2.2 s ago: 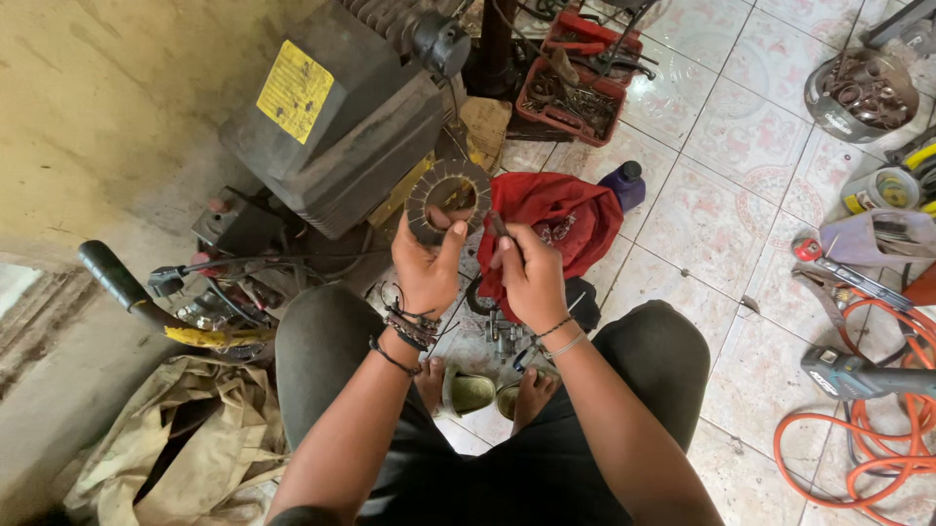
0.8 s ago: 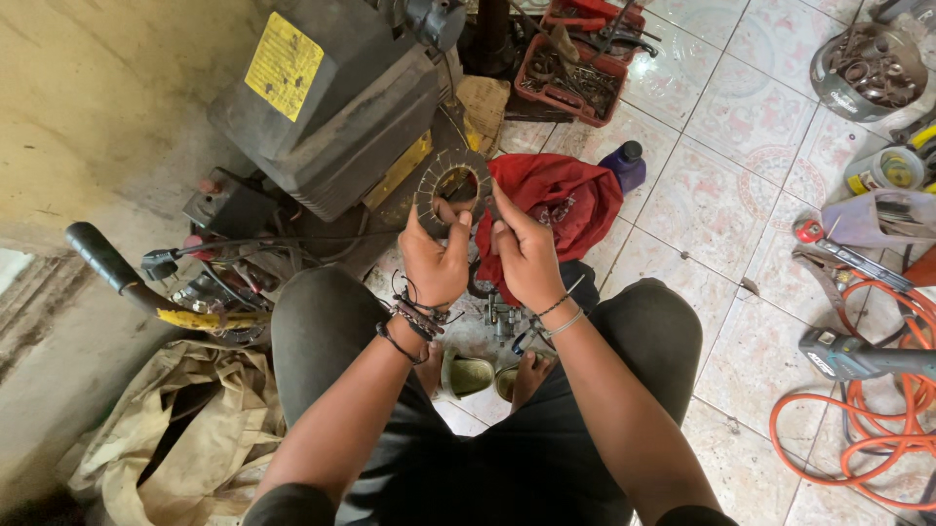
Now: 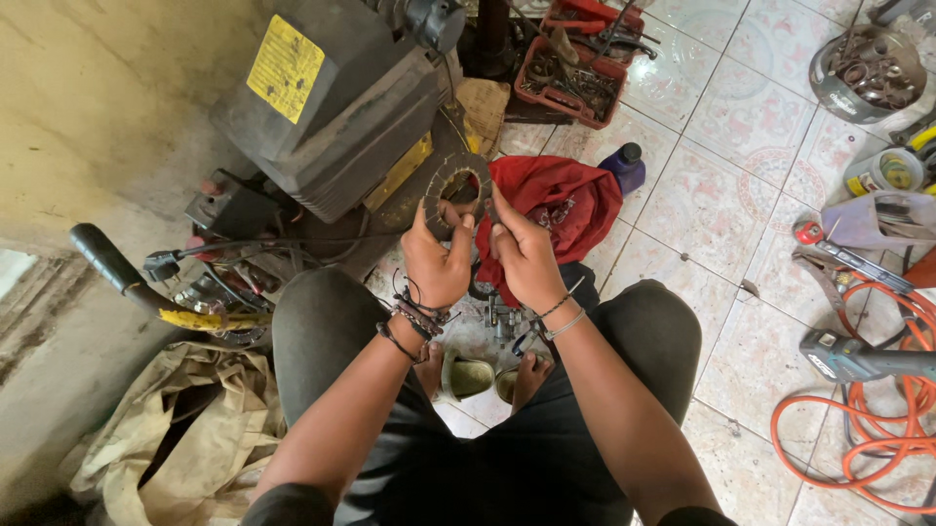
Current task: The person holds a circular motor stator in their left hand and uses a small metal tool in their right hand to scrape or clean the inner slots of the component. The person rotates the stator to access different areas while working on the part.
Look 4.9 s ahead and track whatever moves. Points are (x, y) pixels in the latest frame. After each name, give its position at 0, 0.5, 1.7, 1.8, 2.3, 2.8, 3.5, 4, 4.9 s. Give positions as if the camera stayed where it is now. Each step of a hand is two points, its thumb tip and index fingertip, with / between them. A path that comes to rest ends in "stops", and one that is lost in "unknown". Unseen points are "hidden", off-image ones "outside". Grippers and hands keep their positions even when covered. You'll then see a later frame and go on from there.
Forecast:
thin dark metal blade: (493, 213) (496, 207) (494, 210) (494, 211) (513, 202) (518, 210) (521, 209) (511, 229) (548, 218)
left hand: (457, 216)/(457, 234) (455, 203)/(440, 187) (463, 218)/(458, 223) (460, 219)/(457, 224) (451, 203)/(439, 178) (461, 210)/(445, 182) (456, 212)/(449, 202) (455, 215)/(450, 203) (436, 200)/(431, 183)
right hand: (503, 227)/(494, 189) (504, 223)/(495, 182) (502, 225)/(491, 188) (502, 225)/(489, 188) (517, 214)/(510, 179) (486, 218)/(501, 199) (500, 219)/(503, 203) (490, 226)/(484, 215) (533, 207)/(523, 204)

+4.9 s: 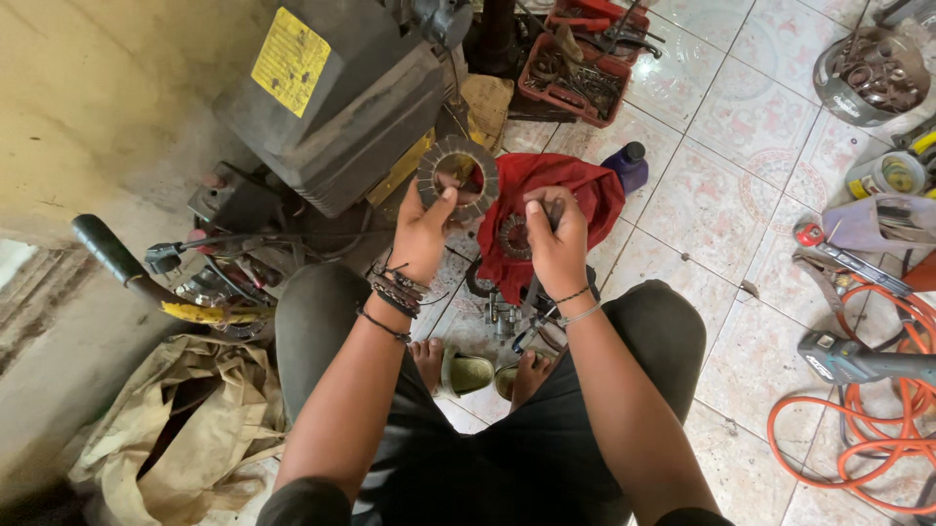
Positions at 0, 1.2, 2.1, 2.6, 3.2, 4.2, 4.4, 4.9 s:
grooved metal ring (stator): (458, 178) (479, 139) (514, 29) (484, 43) (464, 31) outside stops
thin dark metal blade: (553, 215) (520, 299) (593, 166) (537, 126) (512, 95) (510, 91) stops
left hand: (441, 195)/(436, 179) (473, 171)/(476, 144) (506, 80)/(515, 37) (478, 82)/(482, 55) (467, 74)/(473, 44) (453, 46)/(460, 22) stops
right hand: (538, 204)/(528, 201) (601, 190)/(550, 195) (608, 99)/(548, 166) (542, 125)/(518, 172) (530, 92)/(516, 138) (526, 93)/(513, 130) stops

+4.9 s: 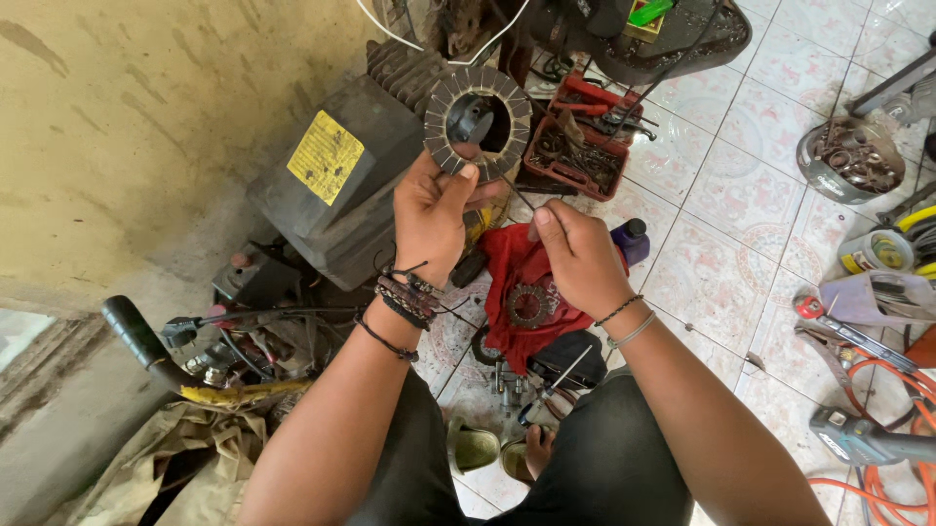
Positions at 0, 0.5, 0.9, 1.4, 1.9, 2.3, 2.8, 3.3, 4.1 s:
grooved metal ring (stator): (478, 123) (476, 125) (475, 127) (481, 126) (482, 124) (485, 129) (482, 130) (481, 133) (512, 142)
left hand: (470, 166)/(478, 143) (467, 167)/(474, 144) (463, 169)/(471, 144) (464, 173)/(473, 145) (454, 174)/(454, 145) (461, 181)/(458, 151) (471, 181)/(468, 154) (469, 178)/(467, 153) (481, 192)/(485, 173)

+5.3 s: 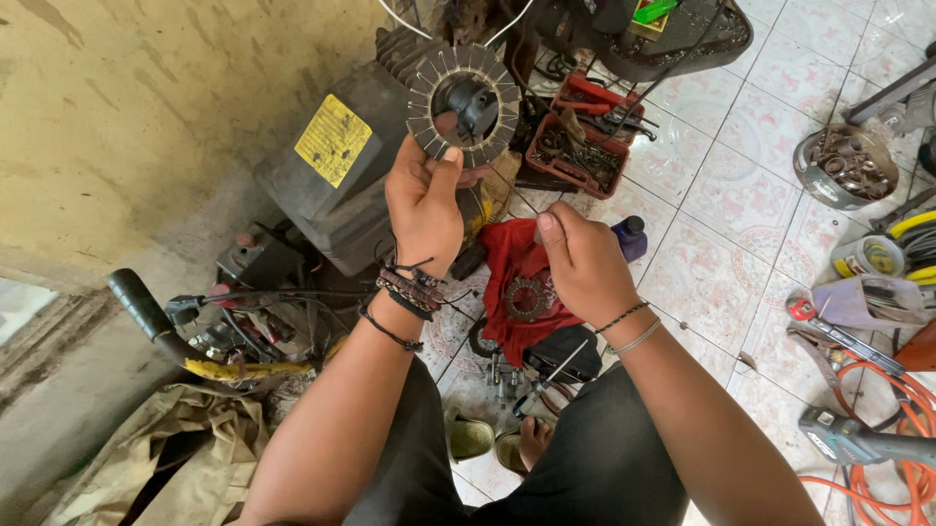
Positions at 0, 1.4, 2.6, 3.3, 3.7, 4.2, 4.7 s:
grooved metal ring (stator): (462, 105) (423, 93) (466, 106) (485, 114) (425, 92) (437, 103) (443, 115)
thin dark metal blade: (524, 200) (534, 197) (523, 193) (526, 193) (531, 187) (533, 168) (526, 179)
left hand: (447, 158)/(447, 124) (407, 148)/(401, 119) (453, 153)/(459, 124) (469, 159)/(474, 129) (427, 142)/(429, 117) (446, 151)/(448, 132) (464, 159)/(466, 144)
right hand: (550, 215)/(540, 240) (561, 215)/(555, 246) (549, 210)/(539, 238) (550, 208)/(539, 238) (556, 209)/(540, 222) (561, 215)/(543, 179) (555, 218)/(537, 183)

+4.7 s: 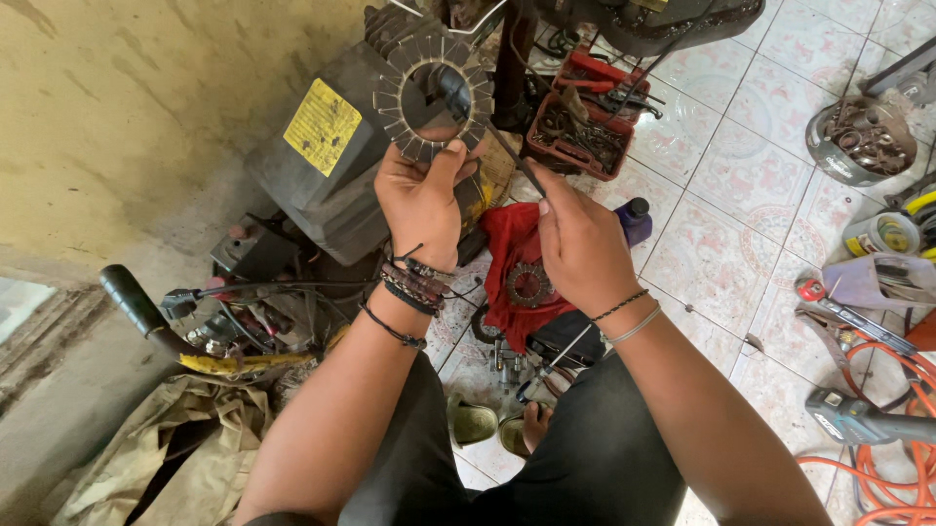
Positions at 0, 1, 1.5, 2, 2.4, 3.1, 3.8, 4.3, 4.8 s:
grooved metal ring (stator): (433, 98) (421, 83) (438, 89) (443, 94) (444, 90) (492, 112) (415, 82) (446, 92) (455, 99)
thin dark metal blade: (521, 164) (521, 154) (498, 160) (496, 163) (492, 156) (498, 152) (509, 156) stops
left hand: (456, 144)/(457, 128) (432, 131)/(390, 93) (432, 136)/(366, 82) (439, 139)/(379, 84) (443, 141)/(383, 81) (478, 157)/(428, 86) (411, 130)/(342, 75) (450, 138)/(409, 106) (455, 144)/(413, 109)
right hand: (551, 204)/(532, 168) (562, 207)/(539, 154) (554, 214)/(514, 172) (559, 218)/(514, 174) (553, 215)/(511, 171) (553, 213)/(516, 171) (560, 217)/(533, 174) (557, 215)/(531, 168) (556, 218)/(524, 169)

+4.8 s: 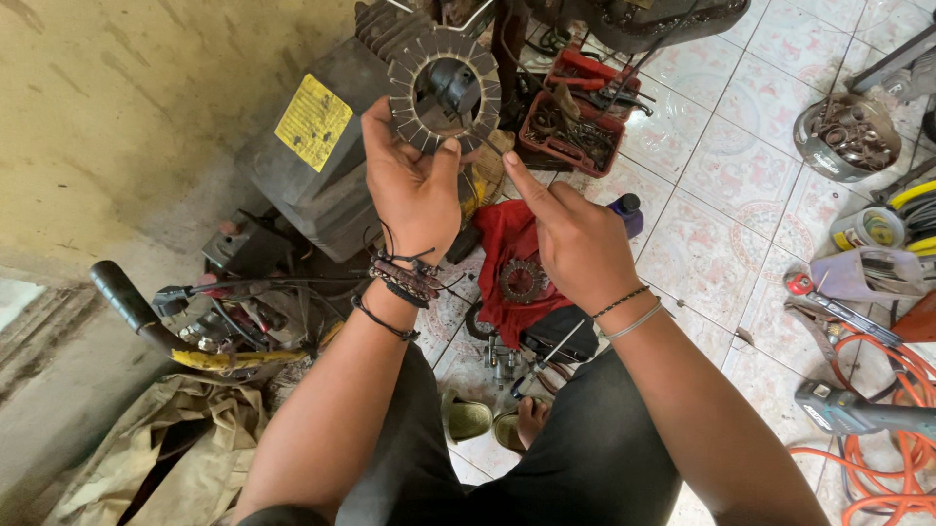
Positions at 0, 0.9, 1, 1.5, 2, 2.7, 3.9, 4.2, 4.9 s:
grooved metal ring (stator): (445, 94) (418, 87) (421, 88) (424, 89) (447, 102) (428, 101) (443, 103) (433, 101) (416, 93)
thin dark metal blade: (497, 150) (495, 152) (493, 151) (490, 152) (493, 146) (509, 133) (489, 161) (481, 161) (491, 153)
left hand: (445, 138)/(403, 104) (423, 133)/(377, 100) (426, 135)/(387, 103) (430, 135)/(388, 104) (449, 145)/(408, 114) (429, 139)/(406, 119) (429, 143)/(386, 98) (422, 138)/(386, 92) (416, 138)/(386, 116)
right hand: (546, 211)/(514, 162) (547, 210)/(512, 164) (547, 210)/(513, 166) (546, 211)/(510, 166) (545, 206)/(509, 161) (556, 200)/(530, 151) (542, 212)/(508, 172) (542, 215)/(501, 176) (545, 210)/(511, 167)

